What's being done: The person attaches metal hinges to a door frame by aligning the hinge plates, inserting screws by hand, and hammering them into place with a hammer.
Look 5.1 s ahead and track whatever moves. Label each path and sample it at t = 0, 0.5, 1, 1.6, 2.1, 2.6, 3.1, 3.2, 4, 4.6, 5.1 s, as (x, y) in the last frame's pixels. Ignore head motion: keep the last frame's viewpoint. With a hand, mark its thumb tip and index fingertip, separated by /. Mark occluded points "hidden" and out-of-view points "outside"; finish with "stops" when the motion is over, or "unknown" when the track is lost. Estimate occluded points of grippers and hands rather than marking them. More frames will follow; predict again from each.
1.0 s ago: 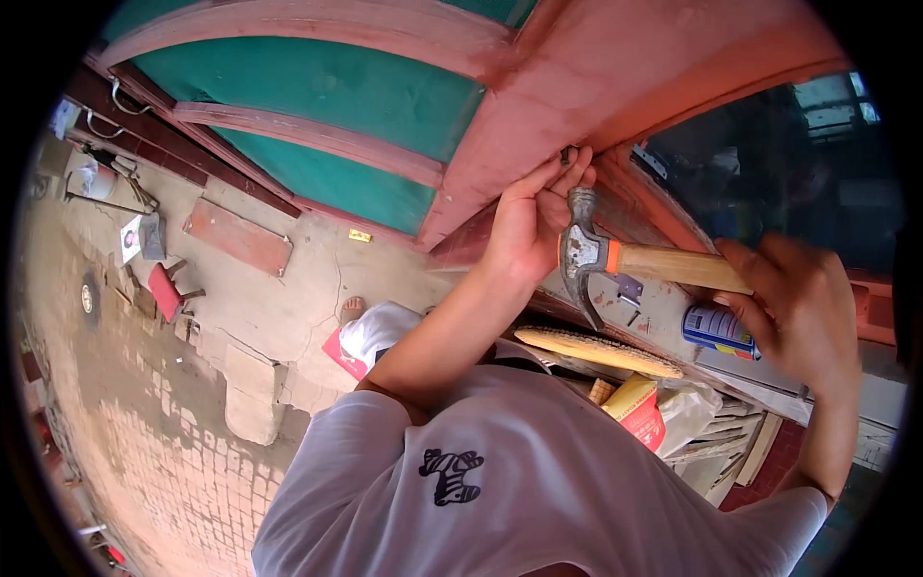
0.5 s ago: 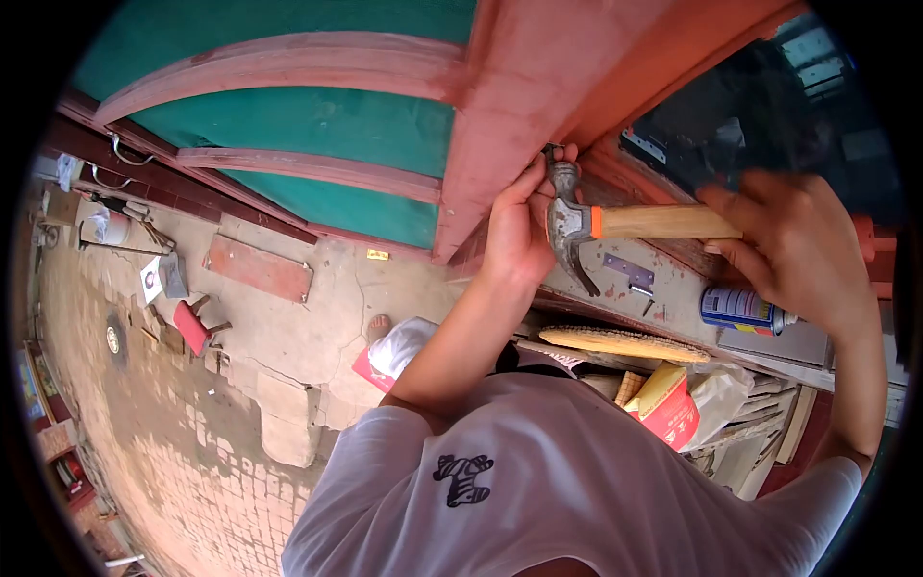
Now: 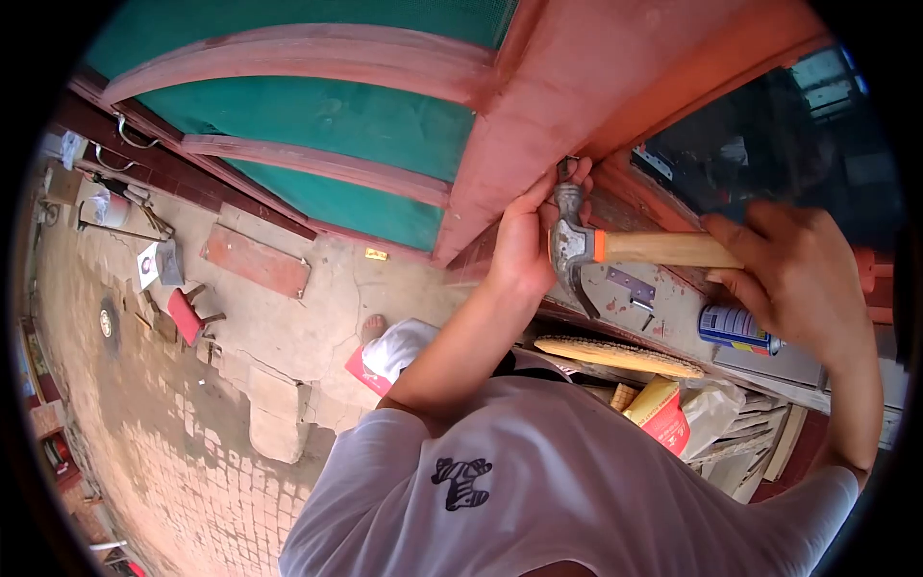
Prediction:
claw hammer with wooden handle: (637, 247) (640, 256) (632, 269) (635, 229) (635, 223) (631, 277) (627, 254) (630, 290) (633, 243) (640, 246) (664, 319)
right hand: (727, 272)/(719, 217) (737, 283)/(725, 228) (730, 291)/(716, 238) (728, 260)/(717, 204) (725, 249)/(717, 198) (726, 290)/(714, 238) (720, 289)/(712, 231) (722, 291)/(715, 236) (727, 270)/(720, 214) (733, 270)/(726, 215) (732, 351)/(744, 307)

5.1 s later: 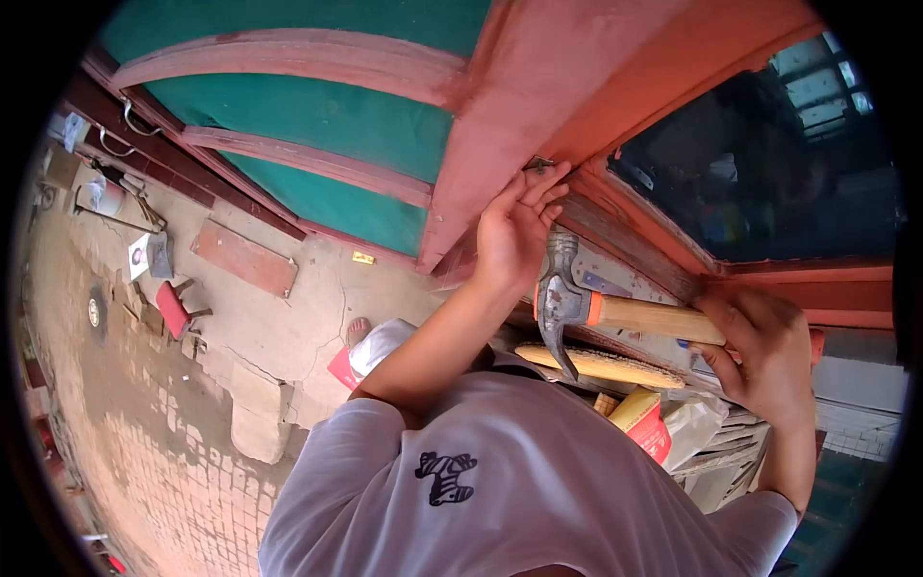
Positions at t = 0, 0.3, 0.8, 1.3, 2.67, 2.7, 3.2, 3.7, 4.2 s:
claw hammer with wooden handle: (632, 314) (607, 346) (531, 302) (486, 239) (477, 234) (469, 255) (479, 222) (477, 288) (482, 218)
left hand: (520, 174)/(544, 165) (537, 254)/(549, 250) (338, 41)/(352, 19) (353, 83)/(354, 39) (349, 75)/(351, 34) (349, 73)/(353, 36) (349, 78)/(345, 28) stops
right hand: (701, 347)/(712, 302) (617, 398)/(625, 374) (507, 347)/(496, 332) (446, 258)/(430, 242) (429, 246)/(434, 236) (427, 254)/(434, 241) (439, 241)/(430, 232) (437, 273)/(433, 253) (434, 224)/(434, 221)

